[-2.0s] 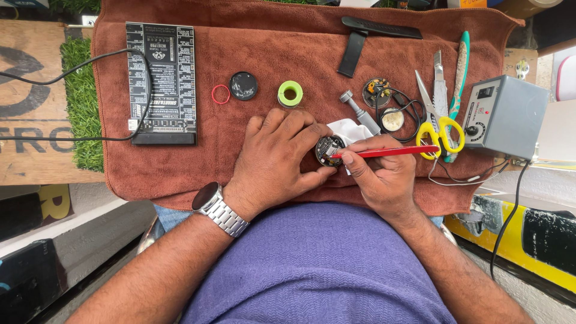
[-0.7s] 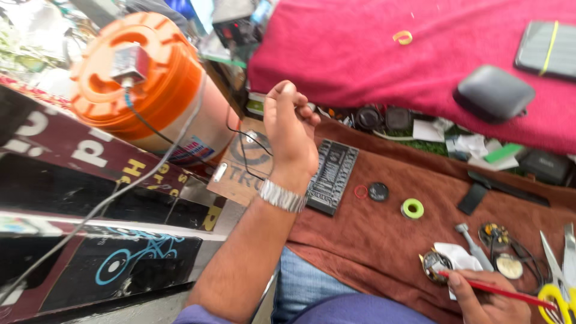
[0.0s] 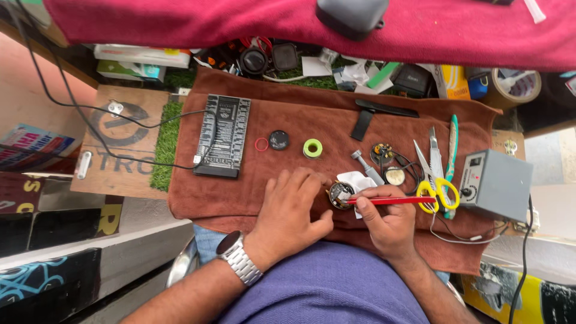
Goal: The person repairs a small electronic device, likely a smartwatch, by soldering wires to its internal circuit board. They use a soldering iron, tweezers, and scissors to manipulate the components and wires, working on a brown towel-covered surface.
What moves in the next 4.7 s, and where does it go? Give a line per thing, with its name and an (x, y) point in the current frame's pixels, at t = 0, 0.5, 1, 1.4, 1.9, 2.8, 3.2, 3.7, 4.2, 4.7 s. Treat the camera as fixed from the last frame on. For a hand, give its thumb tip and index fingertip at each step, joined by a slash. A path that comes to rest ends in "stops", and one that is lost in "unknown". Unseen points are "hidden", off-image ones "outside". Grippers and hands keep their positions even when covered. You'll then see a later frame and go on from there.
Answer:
red tweezers: (389, 201) (410, 195) (413, 197) (410, 197) (385, 191) (191, 140) (212, 159) (136, 210) (252, 164) (255, 163)
blue-handled soldering iron: outside outside outside outside outside outside outside (452, 209) (384, 183) (367, 183)
opened round smartwatch body with circuit board: (341, 195) (345, 191) (331, 201) (316, 186) (292, 181) stops
left hand: (330, 210)/(324, 179) (344, 210)/(335, 178) (322, 209)/(339, 181) (312, 203)/(324, 164) (284, 197)/(300, 159) (211, 144)/(215, 135) (233, 153)/(230, 147) (185, 213)/(184, 201) (271, 172)/(269, 161) (275, 171)/(273, 164)
right hand: (363, 201)/(366, 198) (390, 191)/(386, 187) (396, 194)/(394, 184) (390, 194)/(389, 183) (365, 190)/(361, 176) (201, 47)/outside outside (479, 235)/(461, 194) (386, 183)/(386, 183) (367, 184)/(368, 181)

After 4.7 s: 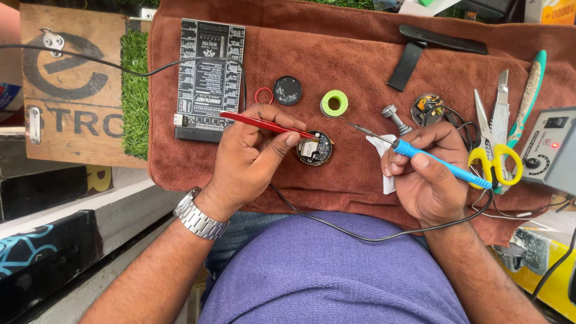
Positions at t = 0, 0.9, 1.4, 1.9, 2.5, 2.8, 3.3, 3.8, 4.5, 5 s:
red tweezers: (266, 125) (270, 127) (270, 127) (272, 130) (273, 129) (271, 127) (277, 131) (278, 137) (280, 142) (282, 140)
blue-handled soldering iron: (421, 157) (416, 166) (415, 165) (415, 165) (415, 166) (410, 170) (421, 155) (408, 169) (415, 168) (413, 168)
left hand: (294, 136)/(290, 126) (297, 138)/(298, 130) (297, 137)/(299, 128) (299, 140)/(299, 133) (299, 139)/(299, 132) (298, 136)/(295, 129) (303, 139)/(301, 132) (304, 142)/(301, 135) (309, 145)/(306, 140) (308, 144)/(306, 139)
right hand: (421, 159)/(420, 152) (408, 165)/(412, 157) (409, 165)/(413, 158) (409, 165)/(413, 158) (408, 165)/(412, 158) (400, 169)/(404, 160) (407, 159)/(413, 146) (385, 166)/(401, 155) stops

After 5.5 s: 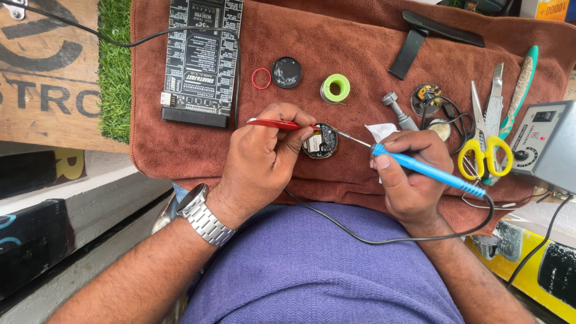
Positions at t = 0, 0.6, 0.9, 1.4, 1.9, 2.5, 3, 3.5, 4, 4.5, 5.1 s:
red tweezers: (283, 124) (289, 128) stops
blue-handled soldering iron: (407, 162) (403, 169) (401, 167) (394, 176) stops
right hand: (383, 155)/(394, 146) (375, 158)/(387, 151) (372, 158)/(384, 151) (364, 162)/(376, 154) (364, 163)/(377, 156) (363, 162)/(375, 155) (361, 162)/(372, 155) stops

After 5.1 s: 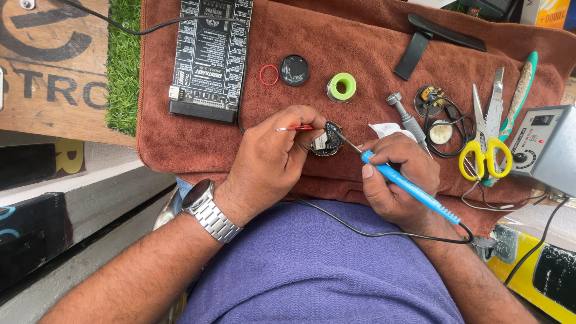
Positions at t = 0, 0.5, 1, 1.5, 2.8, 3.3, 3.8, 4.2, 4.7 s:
red tweezers: (299, 128) (300, 128) (300, 128) (297, 130) hidden hidden (261, 103) (276, 112) (282, 115)
blue-handled soldering iron: (394, 176) (394, 176) (393, 177) (427, 177) (430, 183) (433, 182) (431, 177) (429, 172) (426, 170)
left hand: (316, 132)/(319, 120) (316, 131)/(319, 119) (316, 131)/(319, 119) (317, 134)/(316, 123) (313, 124)/(315, 113) (300, 147)/(298, 116) (276, 107)/(264, 86) (299, 121)/(291, 114) (305, 125)/(296, 117)
right hand: (365, 162)/(374, 157) (364, 162)/(375, 156) (364, 162)/(374, 157) (401, 161)/(422, 154) (407, 164)/(421, 158) (412, 161)/(426, 156) (408, 156)/(424, 151) (406, 153)/(423, 147) (405, 153)/(420, 147)

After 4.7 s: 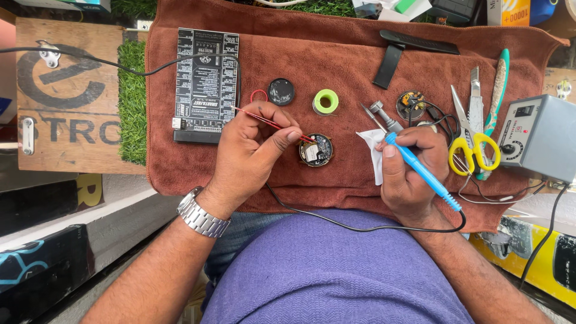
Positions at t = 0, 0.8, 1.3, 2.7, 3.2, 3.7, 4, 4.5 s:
left hand: (294, 131)/(285, 125) (300, 131)/(292, 128) (310, 135)/(296, 128) (294, 141)/(287, 136) (295, 140)/(287, 134) (295, 142)/(288, 138) (295, 134)/(286, 128) (307, 131)/(293, 123)

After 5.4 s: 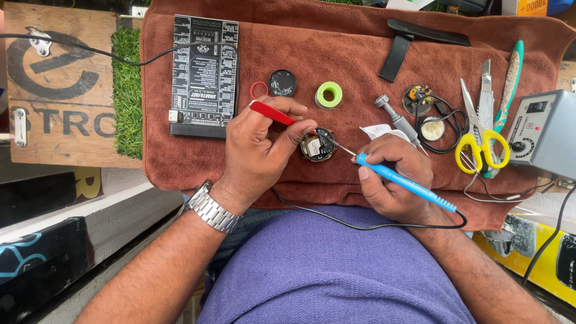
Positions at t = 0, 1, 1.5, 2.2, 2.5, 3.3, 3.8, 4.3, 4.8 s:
left hand: (314, 126)/(301, 113) (317, 126)/(308, 99) (309, 127)/(299, 110) (311, 130)/(302, 120) stops

